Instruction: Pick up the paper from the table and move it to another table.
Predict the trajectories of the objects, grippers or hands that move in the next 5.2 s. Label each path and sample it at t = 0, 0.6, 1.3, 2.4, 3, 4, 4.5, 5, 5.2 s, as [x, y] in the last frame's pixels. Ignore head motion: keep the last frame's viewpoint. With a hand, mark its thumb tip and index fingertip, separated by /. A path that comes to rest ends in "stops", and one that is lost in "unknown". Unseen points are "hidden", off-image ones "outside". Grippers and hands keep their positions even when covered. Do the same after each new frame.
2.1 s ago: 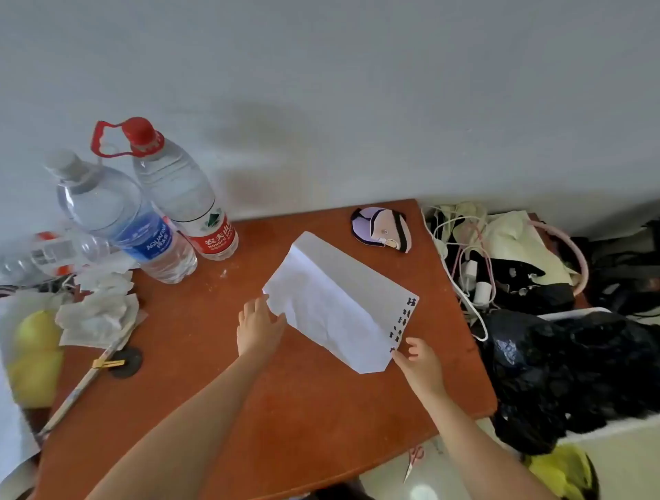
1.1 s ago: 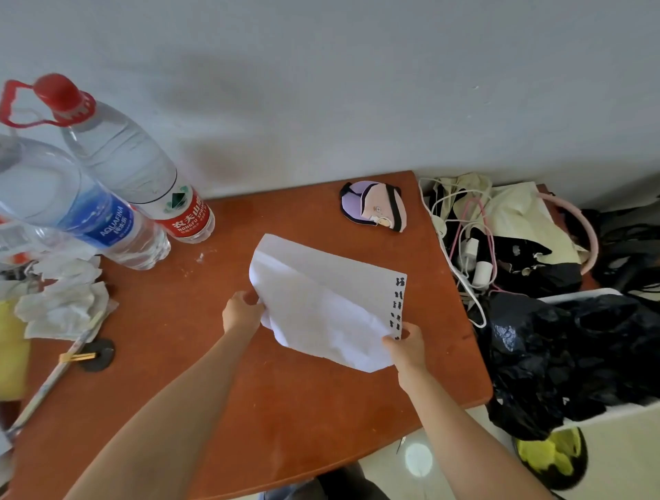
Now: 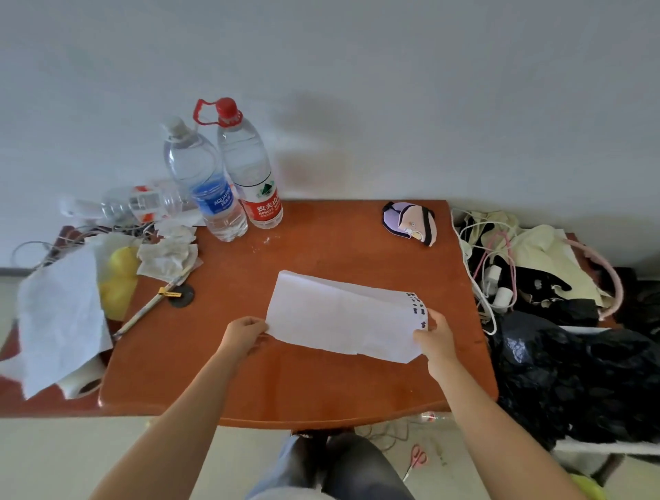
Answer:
white paper sheet with black marks: [346, 318] [345, 330] [436, 494] outside hidden hidden hidden hidden hidden
left hand: [265, 325]/[268, 328] [257, 337]/[260, 342] [351, 386]/[357, 391] outside unknown
right hand: [418, 336]/[422, 309] [425, 358]/[432, 324] outside unknown

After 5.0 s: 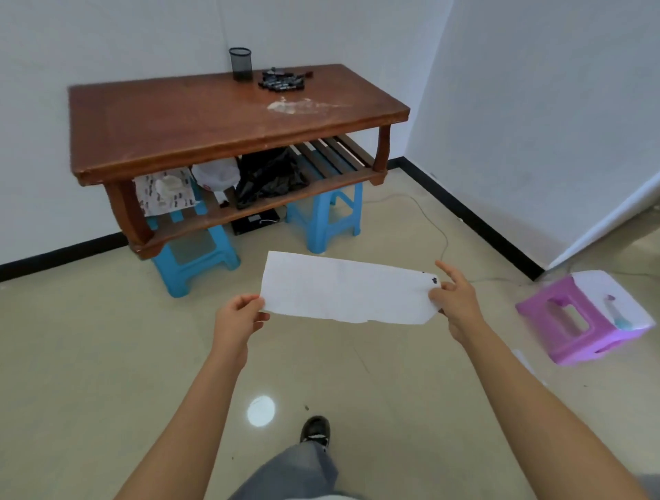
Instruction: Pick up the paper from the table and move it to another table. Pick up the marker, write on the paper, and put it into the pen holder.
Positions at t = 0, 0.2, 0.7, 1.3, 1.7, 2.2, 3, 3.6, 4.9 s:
white paper sheet with black marks: [349, 290] [364, 242] [392, 181] [355, 132] [312, 94] [280, 120] [262, 103] [263, 112] [254, 116]
left hand: [261, 300]/[264, 297] [286, 253]/[289, 250] [335, 187]/[340, 183] [315, 161]/[317, 157] [277, 129]/[279, 123] [265, 141]/[246, 145] [267, 97]/[251, 90] [269, 106]/[257, 107] [256, 112]/[248, 118]
right hand: [435, 298]/[432, 262] [440, 251]/[439, 223] [447, 183]/[439, 174] [398, 121]/[386, 105] [350, 82]/[336, 62] [307, 94]/[295, 91] [253, 74]/[245, 72] [257, 90]/[251, 88] [286, 82]/[280, 80]

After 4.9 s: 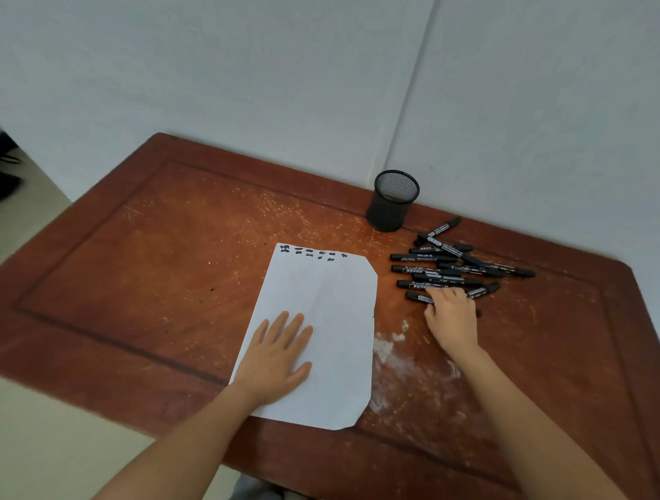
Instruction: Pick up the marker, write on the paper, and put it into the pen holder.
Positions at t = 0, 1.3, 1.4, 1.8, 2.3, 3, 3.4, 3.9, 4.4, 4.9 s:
black marker: [431, 300] [428, 327] [411, 332] [349, 331] [330, 329] [301, 307] [261, 297] [364, 268] [320, 280] [317, 258]
black marker cap: hidden hidden hidden hidden hidden hidden hidden [234, 308] [259, 316] [264, 319]
left hand: [308, 352]/[303, 331] [306, 358]/[311, 320] [304, 343]/[309, 310] [305, 313]/[324, 310] [295, 343]/[283, 353] [263, 324]/[245, 319] [217, 340]/[173, 345] [241, 308]/[238, 308] [248, 326]/[260, 327] [257, 320]/[268, 315]
right hand: [433, 300]/[429, 282] [447, 318]/[443, 312] [435, 322]/[431, 318] [375, 310]/[367, 313] [315, 315]/[309, 335] [291, 295]/[285, 314] [277, 278]/[273, 292] [359, 254]/[353, 265] [305, 265]/[300, 267] [300, 248]/[301, 247]

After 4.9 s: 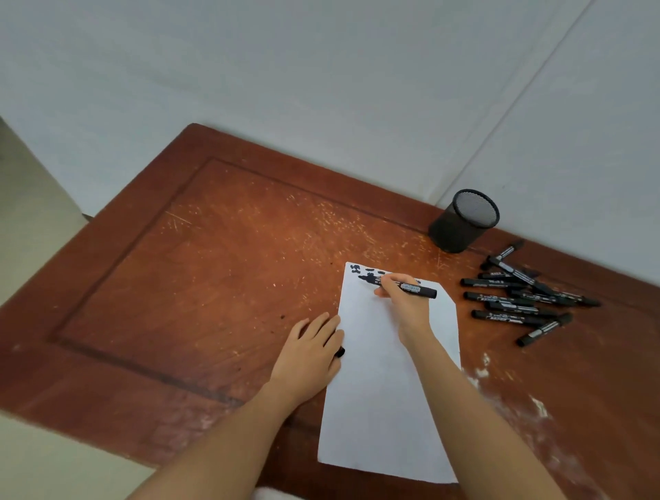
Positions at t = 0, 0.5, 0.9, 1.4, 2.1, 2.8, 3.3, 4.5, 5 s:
black marker: [398, 286] [390, 288] [389, 287] [389, 287] [393, 288] [415, 300] [446, 342] [513, 407] [475, 401]
black marker cap: [339, 352] [340, 353] [340, 353] [341, 352] [340, 352] [341, 351] [339, 349] [387, 354] hidden
left hand: [336, 355]/[339, 346] [337, 353]/[338, 339] [337, 352]/[338, 340] [338, 352]/[338, 341] [337, 352]/[338, 341] [337, 353]/[338, 344] [335, 355]/[340, 343] [400, 354]/[412, 345] [422, 404]/[425, 416]
right hand: [383, 276]/[383, 273] [373, 280]/[375, 275] [372, 279]/[374, 275] [374, 279]/[375, 276] [376, 280]/[378, 276] [399, 288]/[398, 283] [421, 339]/[423, 323] [455, 390]/[468, 388] [446, 412]/[439, 399]

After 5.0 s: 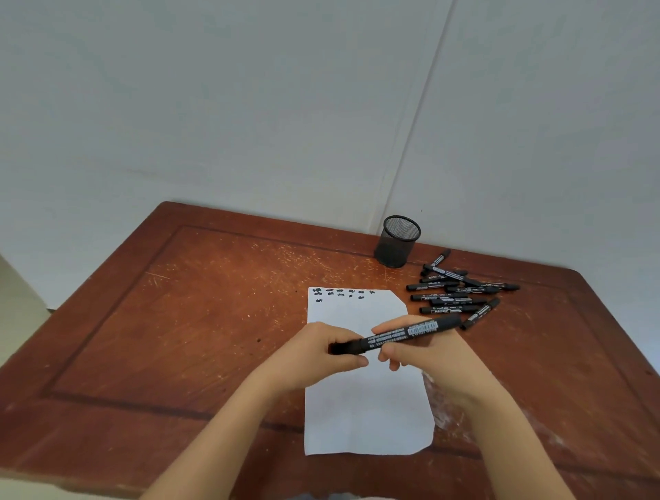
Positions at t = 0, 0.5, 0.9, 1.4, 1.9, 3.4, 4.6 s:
black marker: [397, 335] [384, 321] [371, 335] [374, 331] [395, 301] [420, 217] [403, 236]
left hand: [367, 354]/[370, 360] [360, 340]/[361, 346] [344, 347]/[342, 353] [349, 345]/[338, 345] [375, 330]/[379, 302] [318, 357]/[306, 352] [318, 358]/[306, 353]
right hand: [378, 346]/[369, 334] [429, 296]/[420, 279] [412, 327]/[399, 331] [425, 328]/[400, 328] [374, 312]/[370, 307] [428, 212]/[426, 212] [433, 245]/[439, 234]

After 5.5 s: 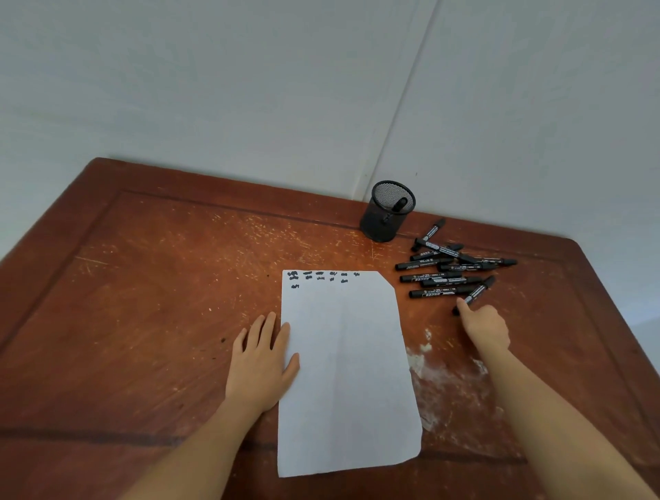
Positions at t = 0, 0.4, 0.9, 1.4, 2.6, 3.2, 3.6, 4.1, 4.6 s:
black marker: [474, 295] [481, 301] [441, 337] [354, 325] [332, 311] [410, 231] [332, 289] stops
black marker cap: hidden hidden hidden hidden hidden [255, 369] [284, 354] [288, 355] [289, 354]
left hand: [291, 355]/[278, 343] [291, 357]/[277, 344] [314, 351]/[296, 315] [305, 335]/[305, 306] [298, 339]/[274, 362] [264, 366]/[245, 389] [280, 352]/[286, 344] [283, 350]/[286, 342] [285, 352]/[286, 337]
right hand: [462, 296]/[469, 322] [471, 315]/[477, 333] [482, 338]/[480, 334] [404, 318]/[399, 321] [317, 307]/[313, 323] [389, 229]/[387, 239] [309, 285]/[306, 283] stops

